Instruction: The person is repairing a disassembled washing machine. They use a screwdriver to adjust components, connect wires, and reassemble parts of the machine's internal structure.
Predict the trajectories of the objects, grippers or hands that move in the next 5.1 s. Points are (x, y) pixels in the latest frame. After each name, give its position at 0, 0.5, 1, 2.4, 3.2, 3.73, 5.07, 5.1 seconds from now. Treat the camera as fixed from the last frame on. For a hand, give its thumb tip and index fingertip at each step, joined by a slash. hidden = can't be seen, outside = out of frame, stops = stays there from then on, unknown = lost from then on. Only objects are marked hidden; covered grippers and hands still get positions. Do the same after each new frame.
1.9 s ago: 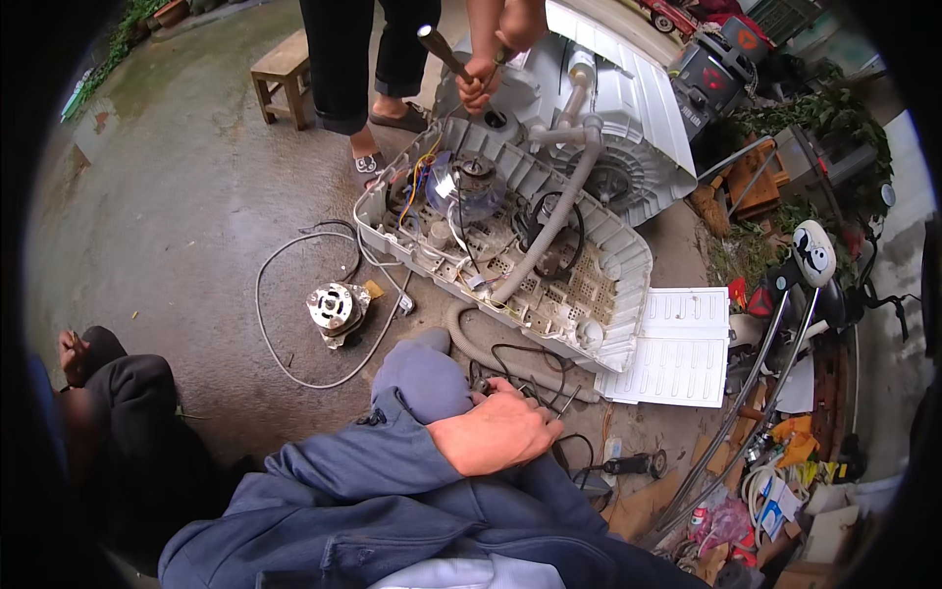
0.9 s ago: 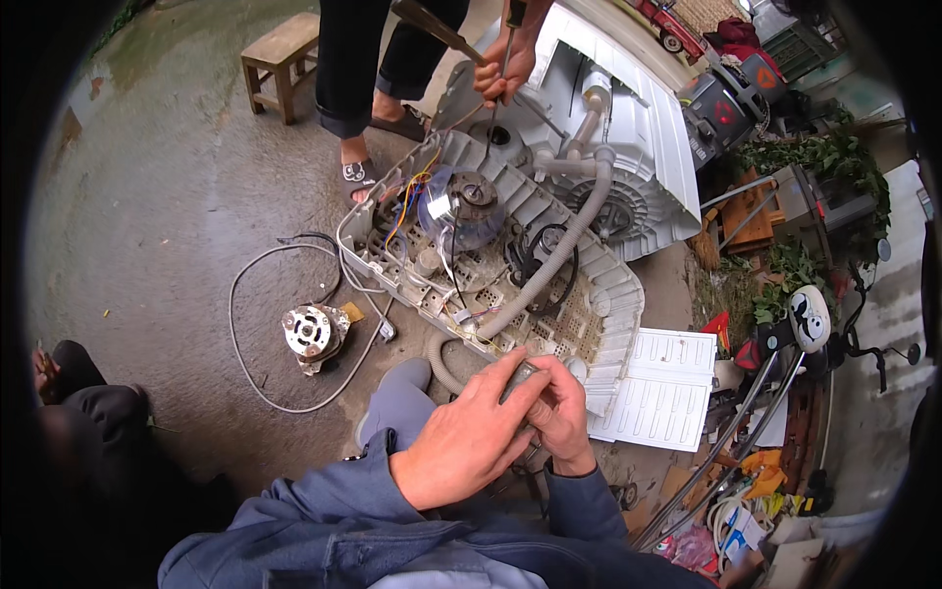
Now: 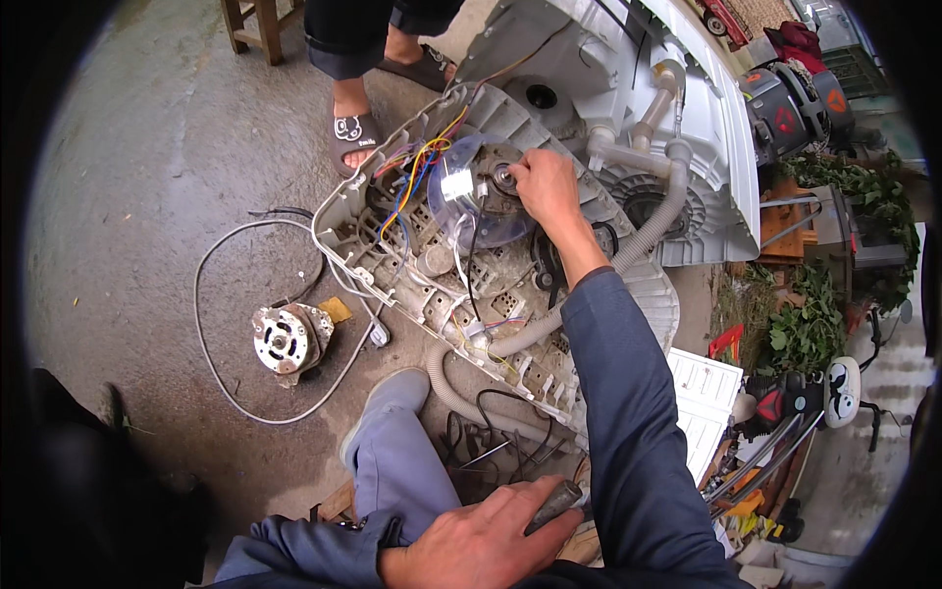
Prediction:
grey metal shaft coupling: (555, 504) (552, 514) (457, 315) (486, 235) (530, 165) (524, 168) (514, 171) (514, 172)
left hand: (552, 554)/(576, 515) (561, 536)/(579, 459) (474, 339)/(454, 280) (484, 284)/(459, 209) (405, 367)/(413, 350) (401, 368)/(408, 353) (441, 362)/(449, 348) (442, 363)/(450, 350)
right hand: (512, 168)/(524, 169) (523, 168)/(529, 162) (514, 269)/(506, 266) (507, 219)/(502, 203) (541, 138)/(535, 151) (536, 141)/(538, 143) (522, 164)/(532, 154) (522, 165)/(532, 155)

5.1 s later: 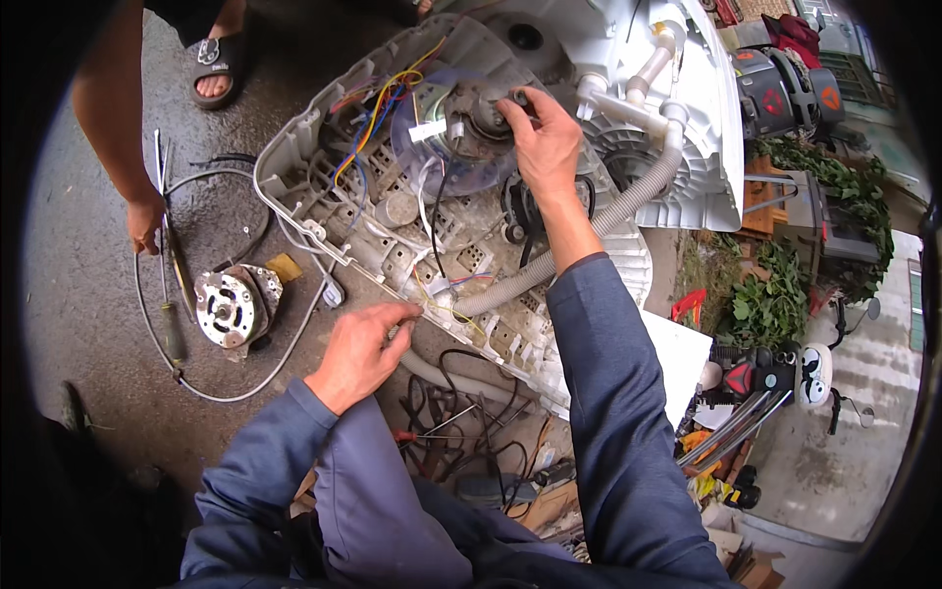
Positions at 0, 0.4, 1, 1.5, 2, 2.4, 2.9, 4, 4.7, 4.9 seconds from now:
left hand: (405, 328)/(413, 311) (418, 309)/(425, 289) (458, 197)/(456, 204) (446, 210)/(442, 199) (442, 268)/(446, 224) (415, 298)/(424, 265) (308, 343)/(311, 319) (275, 371)/(277, 356) (294, 410)/(294, 394) (296, 411)/(297, 395)
right hand: (504, 104)/(515, 94) (505, 104)/(514, 96) (493, 105)/(506, 92) (490, 112)/(500, 98) (501, 109)/(506, 95) (503, 103)/(507, 92) (421, 354)/(424, 353) (423, 470)/(428, 465) (457, 467)/(458, 465) (444, 470)/(454, 468)

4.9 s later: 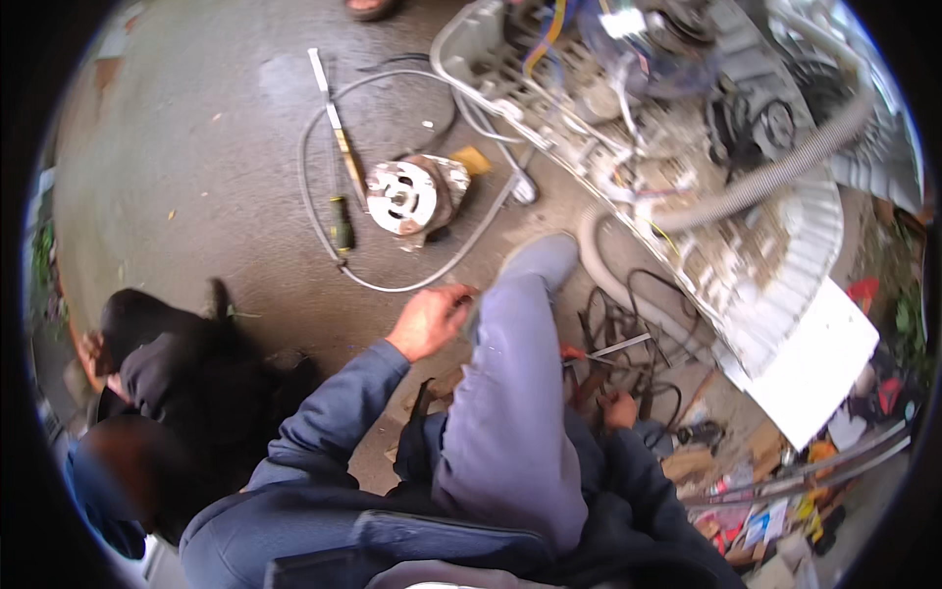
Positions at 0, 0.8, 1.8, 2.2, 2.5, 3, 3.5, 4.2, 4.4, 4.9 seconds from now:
T-handle socket wrench: hidden (671, 361) (681, 337) (670, 349) (677, 374) (745, 284) (702, 154) (694, 149) stops
left hand: (464, 309)/(469, 293) (453, 303)/(458, 288) (453, 295)/(458, 282) (454, 298)/(458, 282) (470, 289)/(475, 272) (589, 268)/(598, 247) (672, 44)/outside (665, 33)/outside stops
right hand: (598, 399)/(608, 399) (595, 405)/(602, 385) (675, 358)/(675, 351) (664, 370)/(670, 373) (699, 416)/(700, 423) (741, 401)/(735, 369) (689, 234)/(714, 187) (678, 235)/(710, 188) (680, 236)/(708, 188) (690, 235)/(710, 183)

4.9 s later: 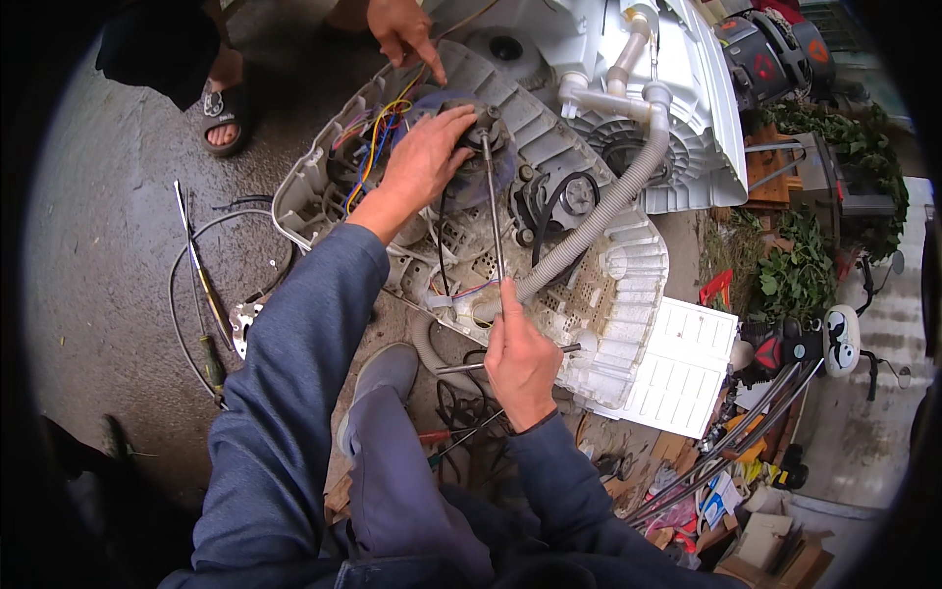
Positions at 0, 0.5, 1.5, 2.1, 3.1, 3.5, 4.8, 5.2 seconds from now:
left hand: (467, 152)/(473, 116) (467, 152)/(473, 116) (464, 186)/(464, 143) (497, 273)/(498, 282) (512, 271)/(493, 287) (509, 271)/(489, 286) (518, 269)/(502, 286) (513, 270)/(493, 282)
right hand: (504, 322)/(510, 278) (507, 313)/(513, 275) (504, 302)/(484, 292) (475, 393)/(484, 381) (521, 343)/(492, 345) (489, 366)/(512, 338) (529, 349)/(499, 345) (494, 354)/(518, 330)

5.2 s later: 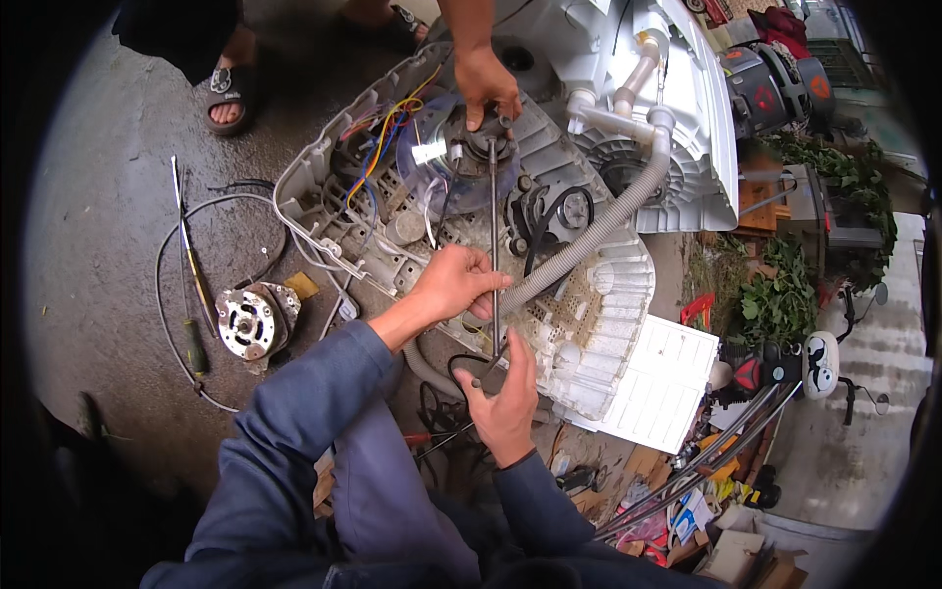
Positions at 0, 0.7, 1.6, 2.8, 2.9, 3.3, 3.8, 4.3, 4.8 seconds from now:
T-handle socket wrench: (495, 255) (491, 254) (496, 253) (483, 255) (488, 253) (485, 253) (478, 255) (474, 260) (451, 280)
left hand: (509, 279)/(488, 289) (505, 279)/(482, 291) (486, 353)/(480, 356) (482, 387)/(477, 352) (486, 384)/(485, 349) (505, 371)/(479, 388) (532, 371)/(501, 392) (533, 369)/(501, 385) (493, 465)/(467, 454)
right hand: (485, 360)/(511, 337) (468, 376)/(494, 352) (512, 324)/(493, 304) (477, 305)/(468, 283) (483, 306)/(475, 282) (483, 302)/(462, 292) (477, 302)/(455, 288) (474, 306)/(450, 286) (443, 353)/(437, 362)

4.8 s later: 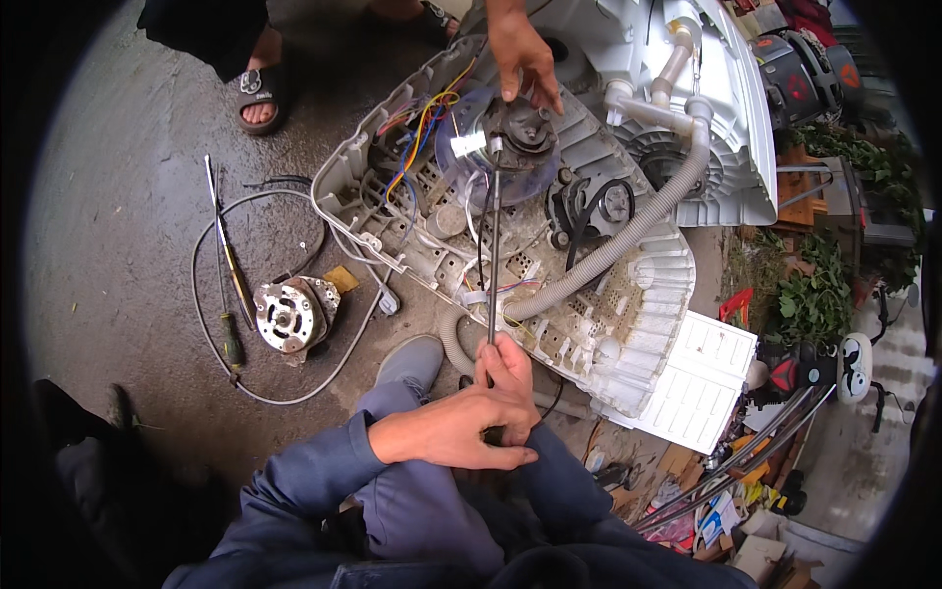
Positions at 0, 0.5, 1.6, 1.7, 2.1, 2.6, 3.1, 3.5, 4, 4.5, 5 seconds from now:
T-handle socket wrench: (495, 272) (469, 383) (468, 372) (467, 367) (463, 371) (464, 379) (464, 376) (461, 385) (461, 380) (466, 358) (468, 357)
round electric motor: (294, 315) (294, 315) (294, 315) (294, 315) (312, 308) (245, 330) (260, 380) (293, 359) (306, 329) (321, 320) (318, 322)
left hand: (530, 459)/(505, 447) (420, 369)/(405, 371) (328, 384)/(311, 367) (315, 349)/(276, 321) (330, 337)/(274, 285) (256, 338)/(202, 309) (283, 402)/(216, 362) (309, 382)/(251, 339) (321, 356)/(269, 304) (325, 358)/(283, 312) (251, 277)/(229, 284)
right hand: (485, 345)/(478, 354) (485, 419)/(489, 419) (486, 415)/(490, 412) (484, 415)/(489, 413) (482, 417)/(486, 414) (484, 416)/(486, 416) (483, 416)/(486, 416) (479, 416)/(480, 414) (479, 414)/(482, 412) (481, 408)/(491, 406) (483, 407)/(493, 404)

